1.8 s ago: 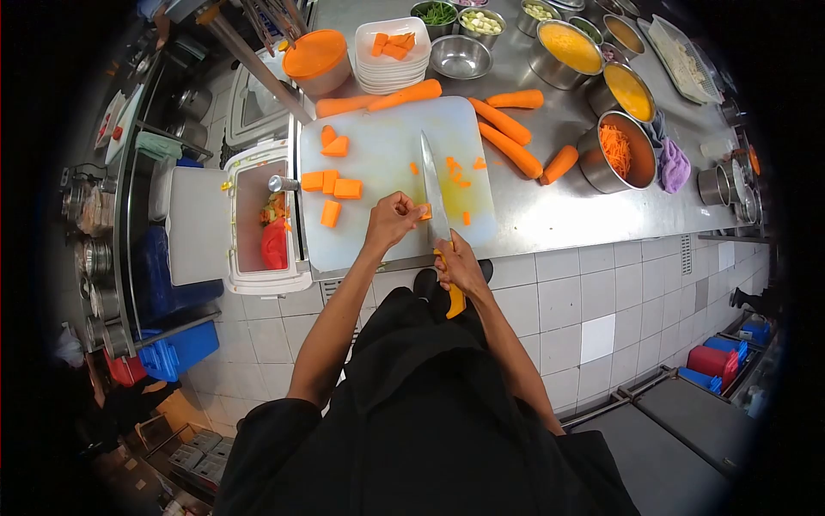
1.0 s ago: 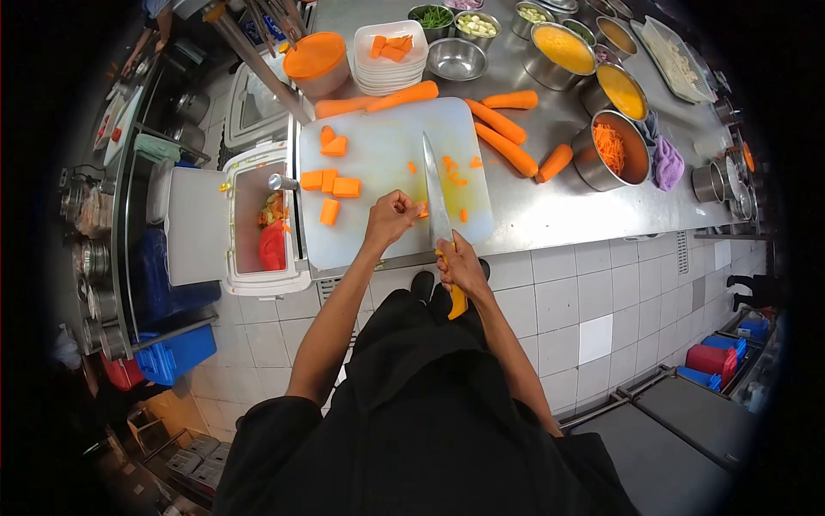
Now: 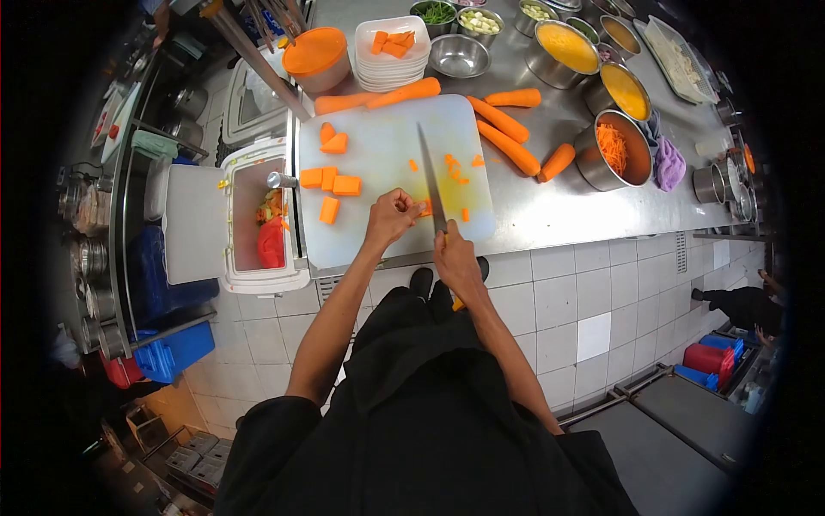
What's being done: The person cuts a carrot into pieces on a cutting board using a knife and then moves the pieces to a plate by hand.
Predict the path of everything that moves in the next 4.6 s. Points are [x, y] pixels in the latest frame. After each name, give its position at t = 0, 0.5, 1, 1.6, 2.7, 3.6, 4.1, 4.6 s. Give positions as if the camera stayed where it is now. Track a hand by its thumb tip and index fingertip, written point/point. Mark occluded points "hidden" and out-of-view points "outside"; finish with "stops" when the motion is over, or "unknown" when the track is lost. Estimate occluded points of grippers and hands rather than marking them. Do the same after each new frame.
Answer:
yellow-handled chef's knife: [438, 215] [443, 223] [441, 225] [437, 219] [440, 216] [487, 210] [492, 226] [484, 232]
small carrot piece: [424, 209] [422, 209] [422, 210] [422, 210] [423, 209] [424, 205] [437, 184] [434, 190]
left hand: [422, 204]/[410, 210] [423, 205]/[410, 211] [422, 204]/[410, 210] [423, 205]/[410, 210] [422, 205]/[410, 209] [412, 178]/[403, 163] [449, 203]/[433, 165] [451, 207]/[429, 172]
right hand: [438, 230]/[444, 230] [444, 239]/[446, 247] [440, 240]/[444, 248] [435, 234]/[444, 238] [438, 230]/[438, 237] [480, 224]/[481, 232] [487, 239]/[488, 248] [479, 248]/[481, 257]

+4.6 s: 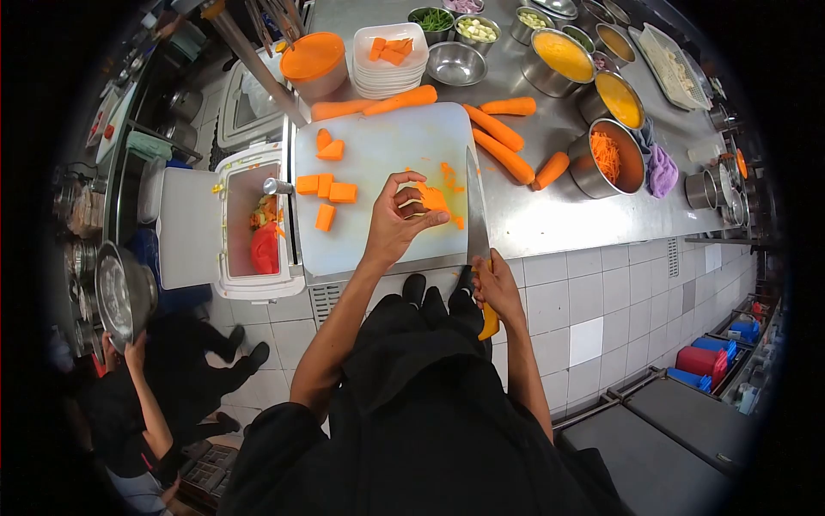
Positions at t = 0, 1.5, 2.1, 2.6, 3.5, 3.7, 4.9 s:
yellow-handled chef's knife: [480, 240] [449, 238] [427, 237] stops
small carrot piece: [432, 199] [416, 221] stops
left hand: [448, 216]/[426, 181] [405, 217]/[401, 220] stops
right hand: [474, 256]/[476, 265] [447, 259]/[453, 270] [426, 259]/[433, 270] [428, 259]/[437, 266] [431, 258]/[435, 267] [428, 254]/[432, 264] [429, 259]/[437, 261]

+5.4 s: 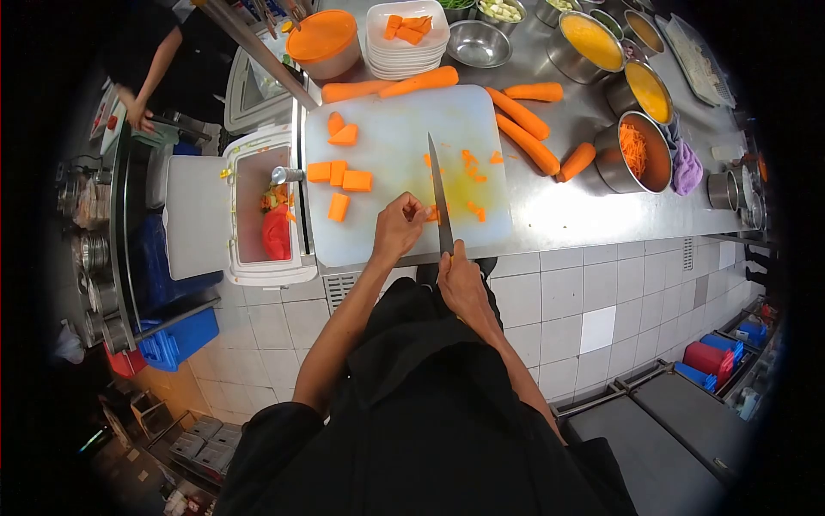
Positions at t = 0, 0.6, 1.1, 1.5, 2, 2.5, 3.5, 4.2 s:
yellow-handled chef's knife: [445, 228] [451, 231] [446, 226] [453, 233] [446, 232] [455, 231] [455, 229] [505, 223]
left hand: [426, 209]/[418, 215] [427, 209]/[417, 213] [428, 208]/[417, 213] [427, 209]/[416, 214] [428, 209]/[418, 214] [426, 209]/[416, 215] [426, 209]/[416, 214] [447, 160]/[434, 136]
right hand: [444, 253]/[453, 254] [450, 253]/[460, 260] [445, 248]/[452, 256] [452, 256]/[460, 259] [445, 257]/[453, 259] [455, 254]/[464, 255] [453, 250]/[453, 256] [498, 232]/[499, 241]

